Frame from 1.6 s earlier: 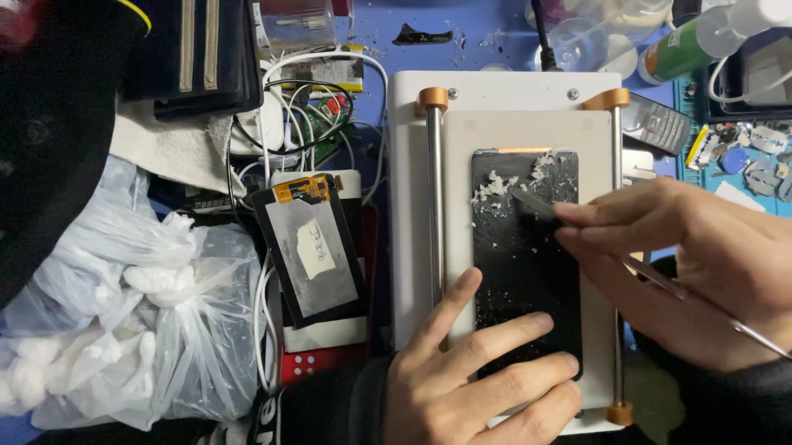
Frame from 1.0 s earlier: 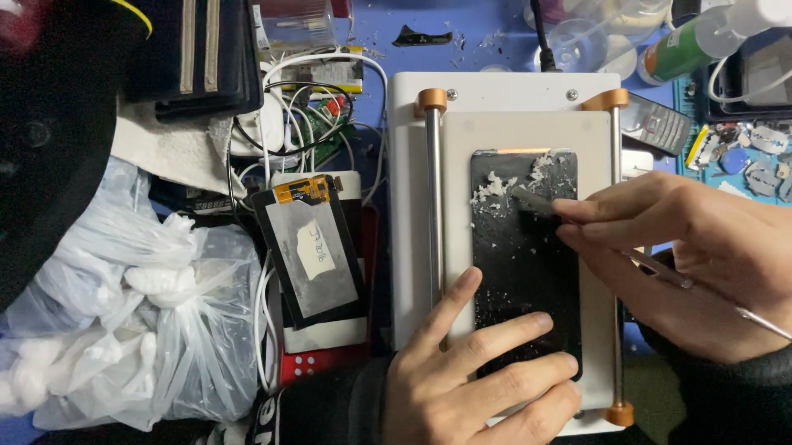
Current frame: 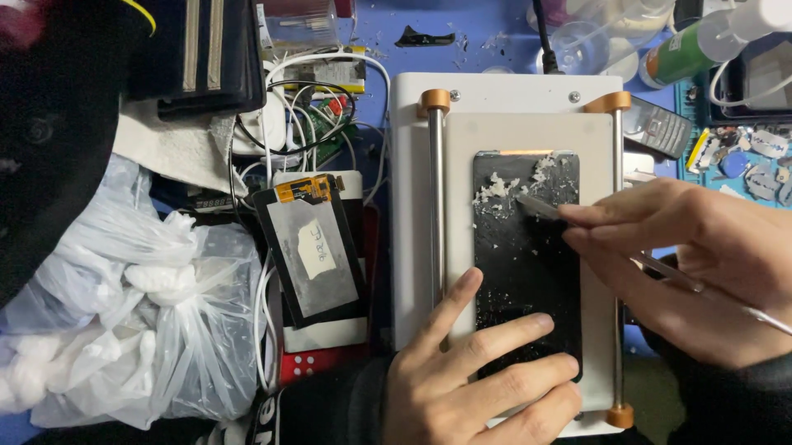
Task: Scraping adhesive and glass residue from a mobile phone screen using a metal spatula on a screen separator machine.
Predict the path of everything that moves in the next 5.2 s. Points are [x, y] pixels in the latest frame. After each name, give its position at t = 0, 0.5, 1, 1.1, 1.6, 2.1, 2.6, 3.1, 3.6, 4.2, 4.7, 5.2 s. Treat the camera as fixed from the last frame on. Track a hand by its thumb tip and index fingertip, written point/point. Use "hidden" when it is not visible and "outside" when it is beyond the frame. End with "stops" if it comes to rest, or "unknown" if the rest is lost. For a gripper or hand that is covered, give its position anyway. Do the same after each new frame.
metal spatula: [665, 271] [662, 272] [668, 276] [659, 267] [664, 263] [679, 259] [683, 264] [683, 270] [681, 265] [672, 280] [707, 303] [712, 313]
left hand: [567, 404]/[567, 396] [566, 405]/[569, 398] [565, 407]/[568, 397] [565, 407]/[568, 397] [565, 406]/[566, 396] [565, 405]/[567, 396] [568, 406]/[568, 398] [565, 404]/[567, 398] [566, 405]/[565, 400] [568, 406]/[569, 404] [557, 417]/[571, 402] [558, 419]/[573, 399]
right hand: [586, 248]/[620, 248] [581, 241]/[610, 244] [589, 248]/[612, 246] [585, 236]/[622, 238] [595, 238]/[622, 234] [613, 235]/[637, 231] [610, 240]/[629, 234] [603, 252]/[617, 246] [605, 243]/[627, 241] [600, 262]/[614, 253] [605, 265]/[633, 258] [617, 278]/[631, 265]

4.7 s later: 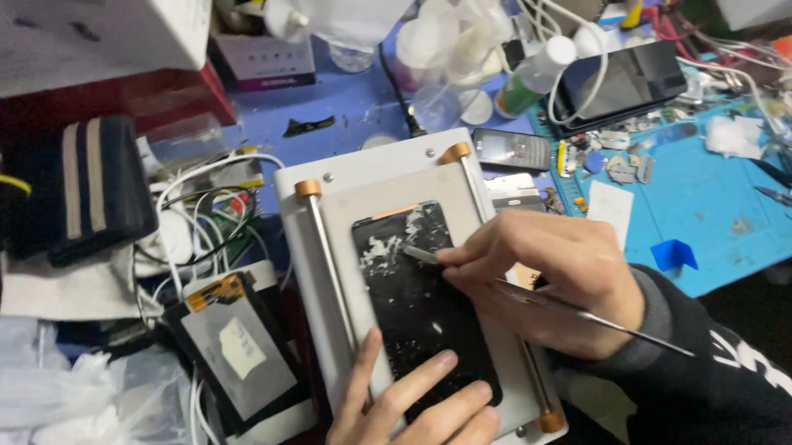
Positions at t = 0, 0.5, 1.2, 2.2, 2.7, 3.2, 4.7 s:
metal spatula: [544, 300] [551, 307] [536, 305] [510, 296] [509, 298] [507, 291] [542, 263]
left hand: [484, 431]/[488, 414] [488, 433]/[493, 409] [483, 419]/[479, 414] [473, 415]/[470, 410] [475, 419]/[472, 411] [475, 417]/[471, 412] [470, 416]/[466, 416]
right hand: [471, 286]/[482, 277] [480, 295]/[482, 283] [457, 277]/[472, 268] [450, 275]/[464, 271] [451, 269]/[469, 271] [450, 268]/[464, 263] [490, 257]/[492, 263]

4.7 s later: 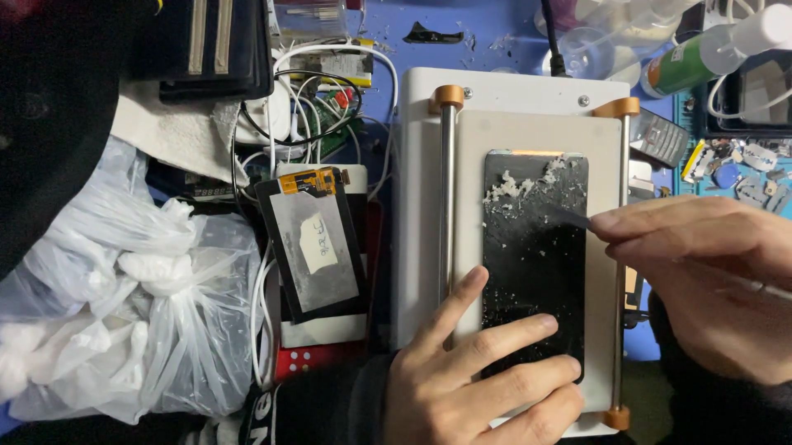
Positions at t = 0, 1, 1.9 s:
metal spatula: [699, 266] [670, 247] [665, 245]
right hand: [622, 242]/[629, 250] [616, 221]/[656, 219] [605, 221]/[651, 228]

